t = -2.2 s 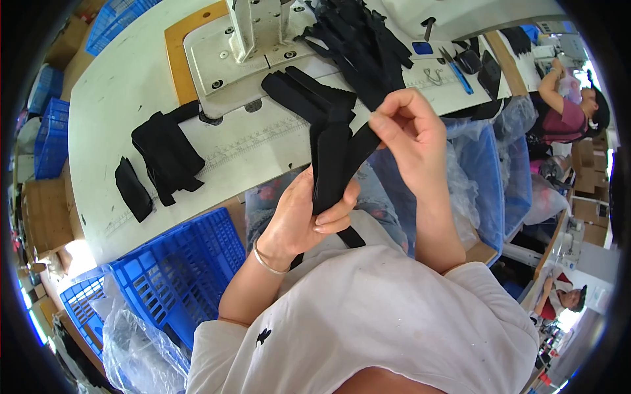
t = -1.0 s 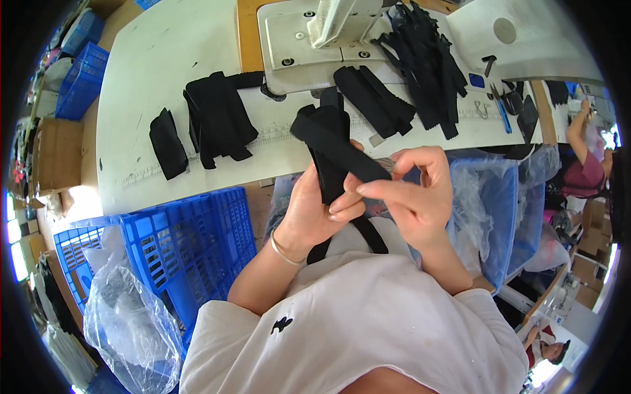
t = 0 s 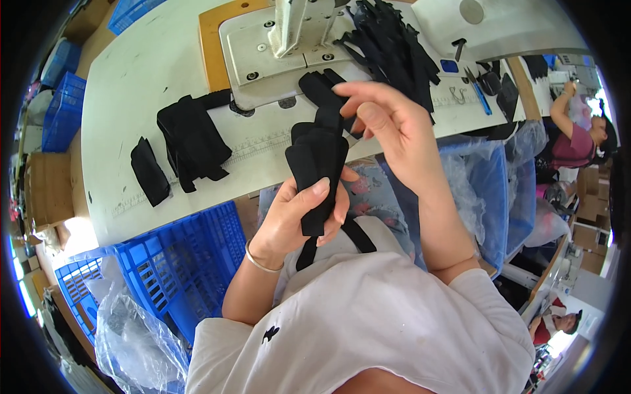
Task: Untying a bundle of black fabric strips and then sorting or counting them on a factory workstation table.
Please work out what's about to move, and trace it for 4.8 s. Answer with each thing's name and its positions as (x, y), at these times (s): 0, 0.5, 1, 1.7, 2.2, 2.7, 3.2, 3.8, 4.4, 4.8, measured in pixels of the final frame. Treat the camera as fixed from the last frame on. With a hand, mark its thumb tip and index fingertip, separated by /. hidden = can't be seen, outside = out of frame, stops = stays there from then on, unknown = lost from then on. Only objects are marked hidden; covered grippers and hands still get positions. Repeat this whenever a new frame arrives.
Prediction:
bundle of black fabric strips: (317, 172) (320, 156) (306, 153) (334, 160) (357, 167) (378, 162) (396, 184) (359, 180) (353, 164) (358, 174)
left hand: (326, 180)/(353, 177) (321, 161)/(335, 153) (323, 158)/(331, 149) (332, 174)/(336, 166) (348, 158)/(337, 154) (375, 158)/(365, 155) (376, 152)/(403, 175) (344, 155)/(384, 171) (379, 194)/(358, 147) (376, 194)/(378, 166)
right hand: (355, 115)/(343, 96) (342, 118)/(334, 97) (357, 132)/(341, 107) (368, 161)/(366, 150) (395, 145)/(395, 137) (406, 141)/(406, 126) (403, 157)/(398, 140) (376, 158)/(372, 131) (350, 176)/(340, 127) (365, 158)/(350, 115)

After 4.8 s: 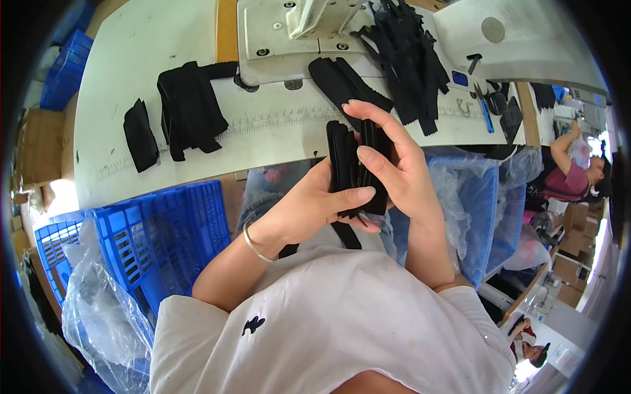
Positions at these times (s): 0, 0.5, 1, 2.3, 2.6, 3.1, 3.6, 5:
bundle of black fabric strips: (355, 167) (355, 162) (351, 161) (379, 155) (377, 154) (365, 157) (353, 150) (350, 147)
left hand: (370, 191)/(376, 163) (356, 177)/(366, 174) (351, 165)/(367, 165) (385, 173)/(374, 166) (385, 177)/(378, 169) (382, 177)/(377, 172) (377, 172)/(372, 159) (358, 148)/(368, 158)
right hand: (365, 152)/(356, 107) (363, 148)/(361, 111) (400, 126)/(386, 99) (427, 118)/(402, 75) (420, 123)/(394, 82) (397, 138)/(394, 115) (376, 160)/(388, 106) (406, 143)/(406, 132)

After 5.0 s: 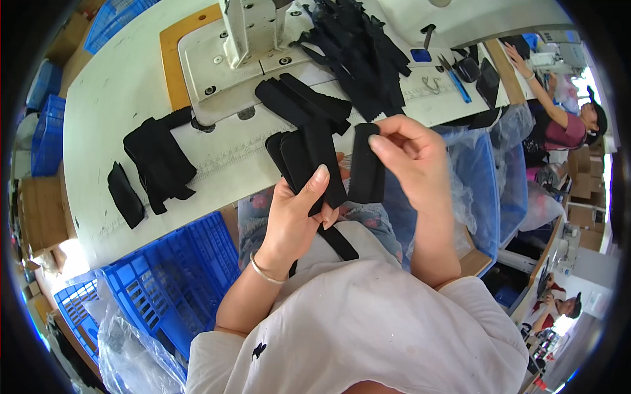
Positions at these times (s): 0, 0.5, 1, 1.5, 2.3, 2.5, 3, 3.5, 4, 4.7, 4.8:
bundle of black fabric strips: (314, 163) (320, 174) (324, 180) (331, 209) (148, 237) (128, 223) (126, 224) (230, 179) (232, 173) (249, 184) (254, 187)
stack of black fabric strips: (163, 158) (163, 158) (163, 158) (163, 158) (139, 168) (135, 166) (130, 161) (239, 188) hidden hidden hidden
left hand: (321, 161)/(336, 167) (315, 170)/(348, 176) (337, 200)/(314, 166) (351, 232)/(354, 230) (159, 218)/(172, 214) (136, 206)/(146, 197) (133, 206)/(149, 192) (238, 179)/(254, 155) (260, 184)/(267, 161) (258, 202)/(292, 179) (269, 212)/(295, 182)
right hand: (370, 144)/(368, 131) (351, 150)/(347, 131) (340, 167)/(331, 139) (312, 216)/(309, 201) (150, 179)/(145, 125) (140, 180)/(137, 127) (121, 164)/(132, 102) (244, 160)/(231, 128) (261, 189)/(253, 159) (287, 183)/(284, 163) (292, 180)/(287, 162)

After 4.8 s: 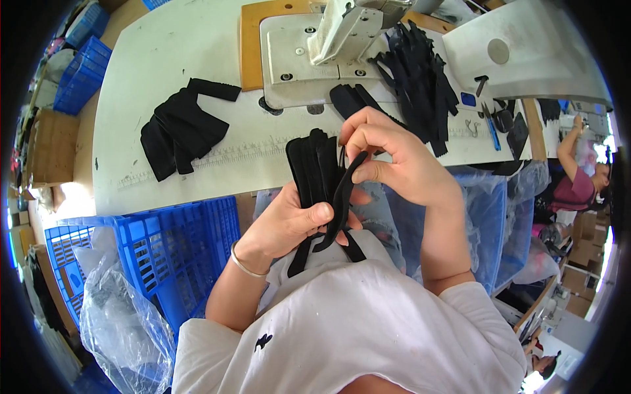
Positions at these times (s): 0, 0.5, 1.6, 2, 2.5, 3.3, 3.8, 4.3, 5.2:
bundle of black fabric strips: (317, 175) (312, 171) (303, 164) (303, 167) (308, 165) (309, 164) (305, 162) stops
left hand: (333, 200)/(351, 181) (346, 196)/(346, 179) (335, 190)/(334, 168) (340, 199)/(332, 173) (338, 196)/(330, 168) (340, 195)/(335, 172) (330, 192)/(328, 170) (333, 190)/(328, 167) (335, 188)/(331, 166)
right hand: (354, 177)/(354, 161) (333, 174)/(327, 123) (334, 169)/(342, 141) (331, 180)/(335, 164) (325, 183)/(338, 163) (342, 155)/(348, 145) (324, 173)/(331, 155) (328, 172)/(330, 158) (335, 167)/(331, 156)

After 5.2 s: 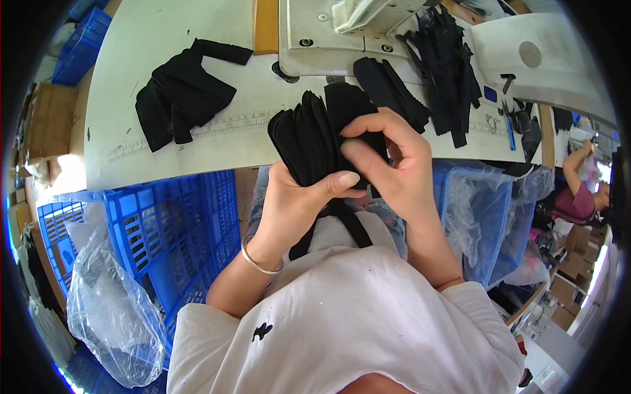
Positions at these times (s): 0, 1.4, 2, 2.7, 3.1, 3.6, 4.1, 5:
bundle of black fabric strips: (323, 136) (330, 137) (334, 137) (331, 136) (334, 136) stops
left hand: (353, 171)/(349, 146) (353, 185)/(349, 162) (358, 182)/(351, 165) (356, 179)/(349, 166) (357, 179)/(350, 168) (360, 184)/(350, 170) (359, 189)/(344, 167) (356, 187)/(341, 164)
right hand: (354, 147)/(352, 135) (349, 150)/(352, 139) (345, 162)/(355, 145) (346, 155)/(345, 142) (340, 162)/(344, 144) stops

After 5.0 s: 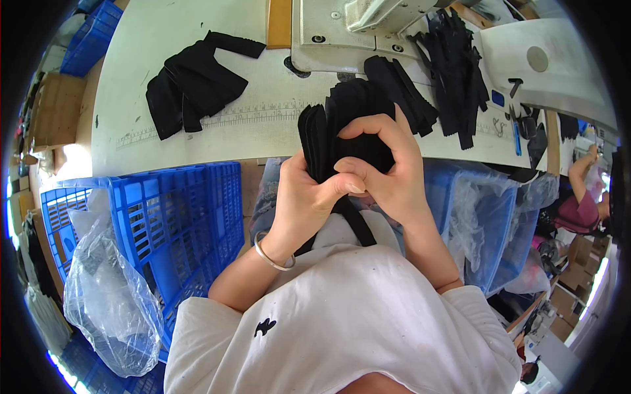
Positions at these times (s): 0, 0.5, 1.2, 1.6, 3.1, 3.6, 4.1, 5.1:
bundle of black fabric strips: (345, 128) (349, 126) (344, 126) (343, 130) (343, 127) (311, 114) (279, 81) (245, 93)
thin bunch of black fabric strips: hidden hidden hidden hidden hidden (282, 124) (244, 98) (229, 120)
left hand: (363, 181)/(349, 159) (369, 185)/(344, 144) (361, 170)/(344, 144) (312, 141)/(335, 168) (329, 144)/(333, 132) (297, 136)/(301, 114) (234, 115)/(232, 84) (240, 128)/(242, 104)
right hand: (346, 159)/(351, 140) (335, 162)/(347, 142) (334, 154)/(344, 146) (333, 153)/(347, 145) (340, 141)/(351, 115) (316, 144)/(340, 76) (302, 109)/(294, 47) (251, 51)/(261, 29)

